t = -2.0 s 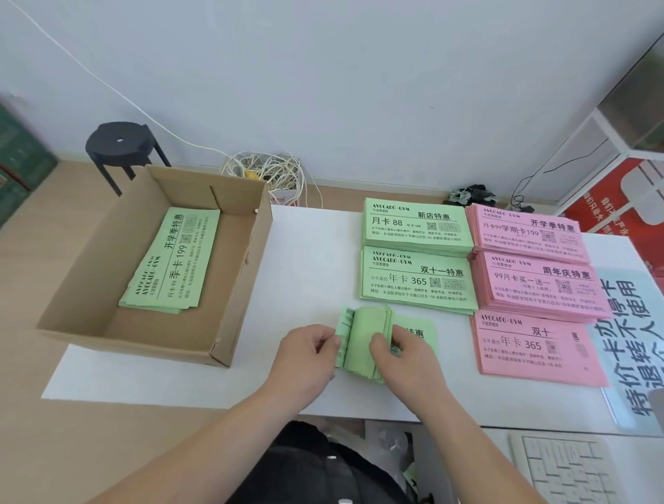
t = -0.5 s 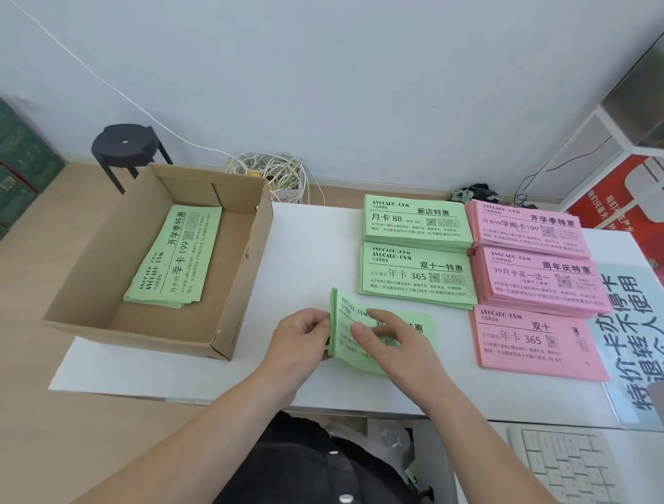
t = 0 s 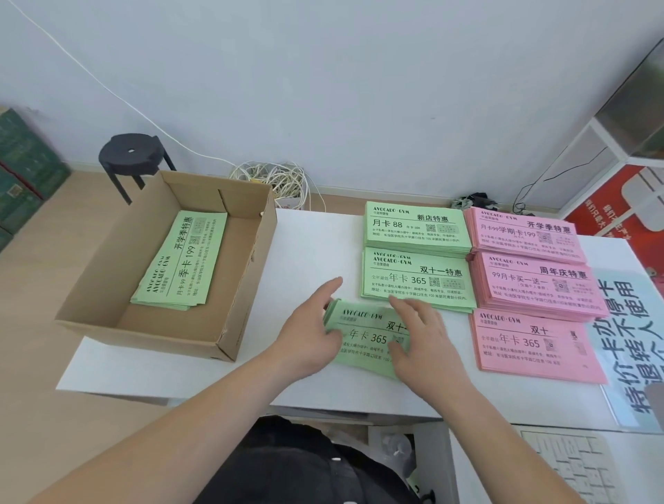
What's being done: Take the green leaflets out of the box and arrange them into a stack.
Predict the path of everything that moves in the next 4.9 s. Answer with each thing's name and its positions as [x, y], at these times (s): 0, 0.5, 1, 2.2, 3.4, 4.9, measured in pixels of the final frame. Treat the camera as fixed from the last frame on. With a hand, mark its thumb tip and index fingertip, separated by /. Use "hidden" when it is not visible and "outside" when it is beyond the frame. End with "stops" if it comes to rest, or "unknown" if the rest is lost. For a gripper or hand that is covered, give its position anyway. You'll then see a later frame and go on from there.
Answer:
green 365 leaflet bundle: [376, 339] [370, 338] [383, 339] [415, 266] [414, 272] [410, 270]
left hand: [335, 330]/[343, 278] [322, 340]/[343, 312] [323, 353]/[343, 321] [378, 249]/[370, 223] [380, 291]/[376, 255] [169, 265]/[167, 250]
right hand: [393, 345]/[391, 300] [399, 349]/[392, 323] [420, 340]/[413, 308] [458, 266]/[461, 251] [437, 301]/[444, 265] [184, 224]/[183, 217]

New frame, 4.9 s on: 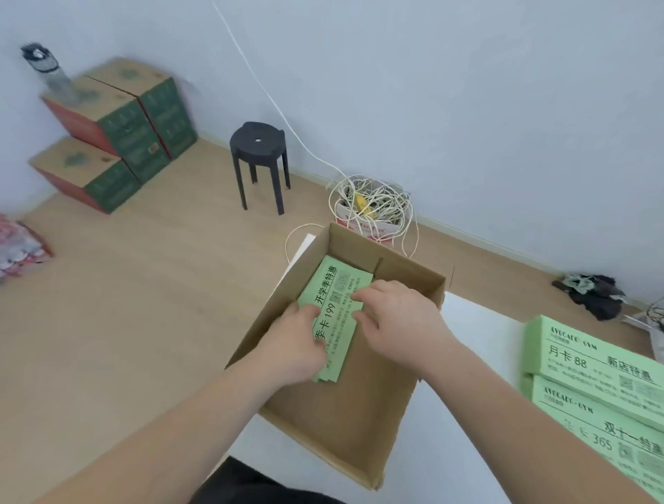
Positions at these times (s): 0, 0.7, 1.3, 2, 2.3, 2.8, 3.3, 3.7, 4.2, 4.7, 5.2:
green 199 leaflet bundle: [334, 315] [344, 320] [354, 323] [358, 327] [395, 321] [533, 502] outside outside outside outside outside
left hand: [321, 339]/[315, 312] [331, 344]/[334, 314] [353, 339]/[349, 298] [347, 329]/[353, 268] [367, 325]/[396, 260] [548, 482]/[590, 483] [496, 473]/[510, 444] outside/[467, 501] outside outside outside
right hand: [356, 309]/[350, 292] [356, 338]/[354, 322] [368, 336]/[359, 330] [380, 315]/[366, 266] [429, 326]/[431, 313] outside/[609, 501] outside outside outside outside outside

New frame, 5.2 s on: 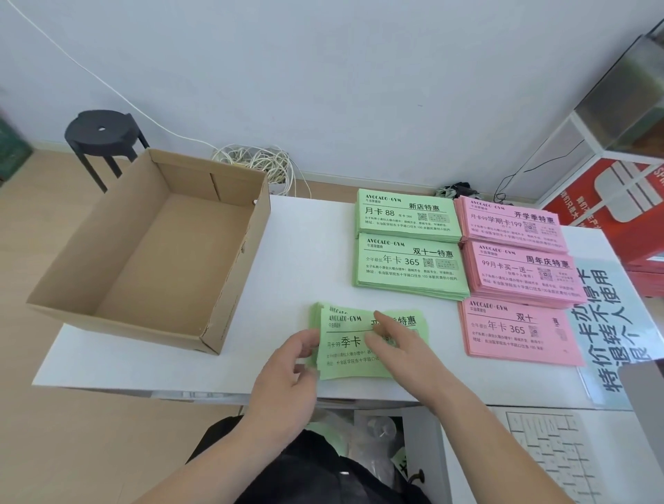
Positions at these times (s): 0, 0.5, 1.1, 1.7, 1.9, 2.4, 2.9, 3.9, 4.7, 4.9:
green 199 leaflet bundle: [367, 342] [365, 339] [366, 339] [384, 327] [386, 330] [391, 320] [405, 319] stops
left hand: [309, 365]/[329, 333] [306, 373]/[315, 339] [320, 324]/[306, 317] [333, 317]/[336, 308] [333, 337]/[339, 326] [340, 335]/[345, 319] [362, 311]/[357, 290] [372, 341]/[362, 297] [375, 281]/[368, 250] [377, 275]/[370, 248]
right hand: [365, 340]/[373, 310] [357, 331]/[365, 335] [352, 332]/[353, 331] [433, 337]/[445, 316] [436, 341]/[447, 324] [435, 343]/[433, 324] [452, 315]/[463, 291] [430, 347]/[448, 314] [459, 280]/[467, 288] [457, 274]/[467, 280]

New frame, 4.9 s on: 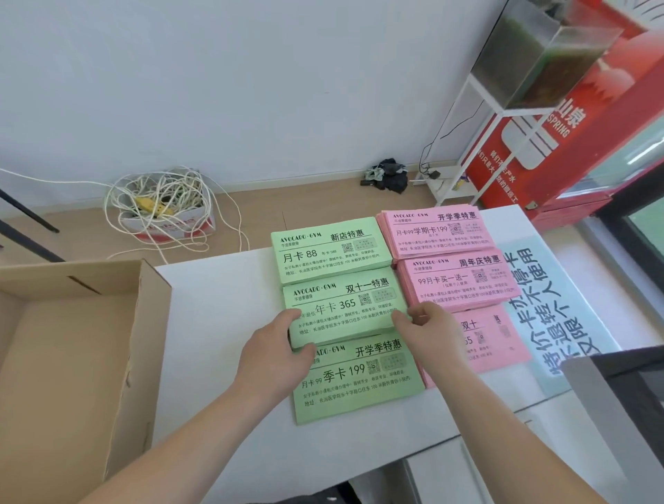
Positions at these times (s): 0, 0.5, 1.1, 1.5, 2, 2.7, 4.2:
left hand: [312, 340]/[298, 307] [297, 320]/[286, 296] [288, 266]/[283, 239] [306, 268]/[285, 240] [387, 234]/[398, 220] [420, 260]/[415, 206] [418, 257]/[417, 230]
right hand: [397, 311]/[408, 312] [418, 307]/[417, 316] [374, 239]/[369, 229] [370, 245]/[369, 238] [482, 222]/[481, 212] [448, 252]/[461, 209] [489, 231]/[485, 213]

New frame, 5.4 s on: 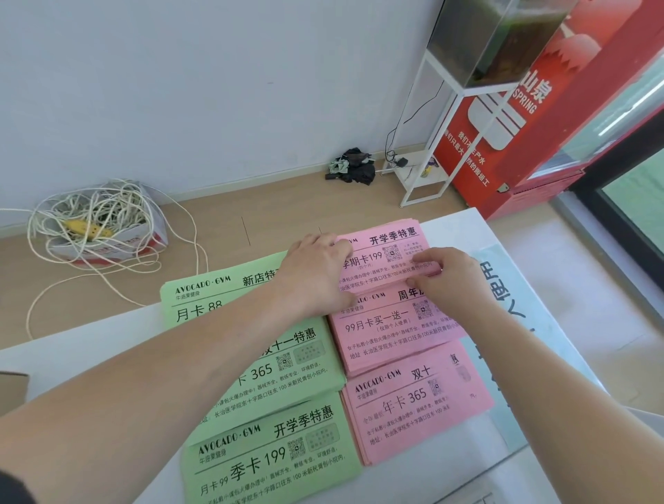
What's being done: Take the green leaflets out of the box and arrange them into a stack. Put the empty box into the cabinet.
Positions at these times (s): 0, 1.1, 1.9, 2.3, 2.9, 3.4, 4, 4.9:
open brown cardboard box: [12, 390] [12, 390] [12, 390] [12, 390] [12, 390] outside outside outside
left hand: [358, 301]/[347, 257] [391, 421]/[390, 393] [395, 483]/[386, 436] [382, 479]/[382, 439] outside/[198, 486] outside unknown
right hand: [410, 278]/[412, 256] [454, 350]/[459, 309] [465, 387]/[470, 356] [460, 395]/[468, 353] [240, 444]/[243, 429] outside unknown

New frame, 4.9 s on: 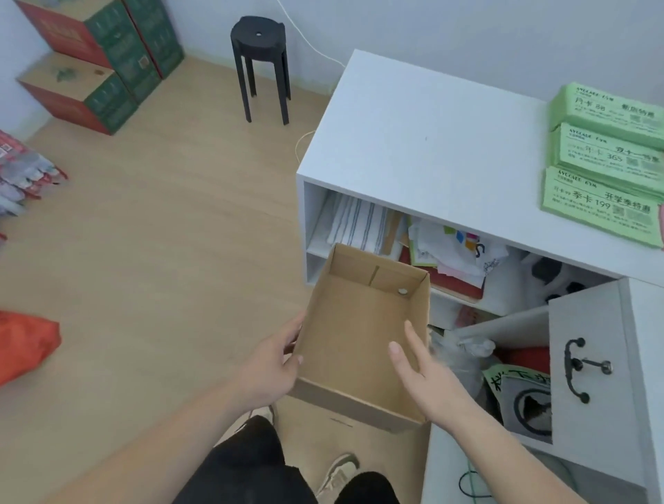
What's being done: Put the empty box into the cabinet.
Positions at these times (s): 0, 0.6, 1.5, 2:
open brown cardboard box: [361, 335] [349, 317] [353, 292] [355, 274]
left hand: [297, 358]/[313, 311] [327, 322]/[327, 308] [336, 309]/[330, 304] [342, 311]/[345, 291]
right hand: [394, 342]/[405, 314] [354, 329]/[364, 318] [358, 310]/[366, 316] [351, 313]/[360, 295]

